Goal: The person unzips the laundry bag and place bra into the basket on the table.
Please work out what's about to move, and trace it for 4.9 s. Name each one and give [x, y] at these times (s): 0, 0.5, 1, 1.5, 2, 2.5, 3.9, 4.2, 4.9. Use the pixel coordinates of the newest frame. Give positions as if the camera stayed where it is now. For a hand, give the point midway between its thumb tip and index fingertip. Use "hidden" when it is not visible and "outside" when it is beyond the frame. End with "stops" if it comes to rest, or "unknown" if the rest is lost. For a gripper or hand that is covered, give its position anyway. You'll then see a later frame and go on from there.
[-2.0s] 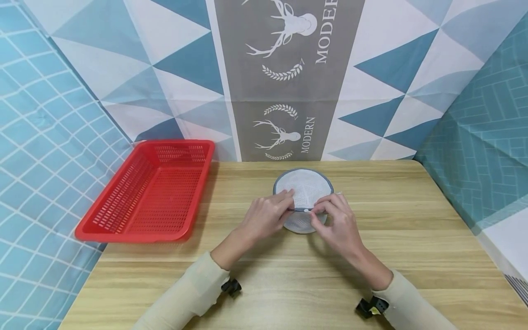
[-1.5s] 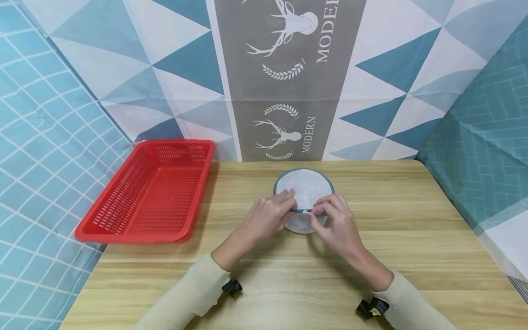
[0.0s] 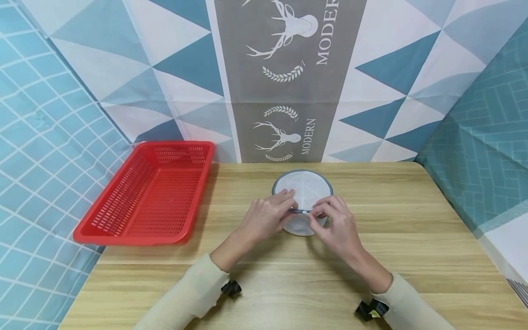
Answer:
round white mesh laundry bag: [303, 203] [302, 203] [303, 203] [303, 203] [302, 203] [302, 204] [299, 206] [296, 207] [291, 208]
left hand: [291, 213] [290, 214] [292, 213] [290, 214] [290, 215] [290, 215] [274, 205] [273, 211] [271, 217]

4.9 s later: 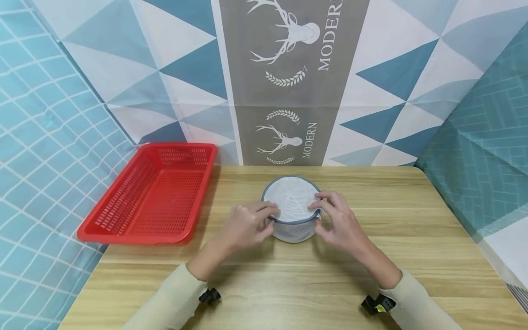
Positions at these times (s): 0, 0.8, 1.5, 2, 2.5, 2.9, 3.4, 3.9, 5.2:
left hand: [272, 218] [263, 206] [268, 218] [266, 216] [259, 208] [261, 213] [271, 225] stops
right hand: [311, 216] [302, 224] [314, 215] [314, 214] [301, 226] [304, 225] [313, 216] [310, 219] [313, 215]

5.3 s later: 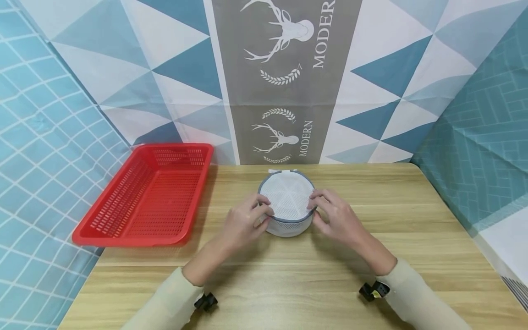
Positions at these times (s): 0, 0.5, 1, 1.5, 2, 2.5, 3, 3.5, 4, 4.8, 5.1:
left hand: [266, 218] [253, 197] [254, 205] [255, 210] [253, 210] [262, 213] stops
right hand: [310, 211] [287, 203] [276, 211] [280, 213] [288, 211] [276, 214] [276, 217] [276, 219] [282, 225] [289, 200] [293, 166]

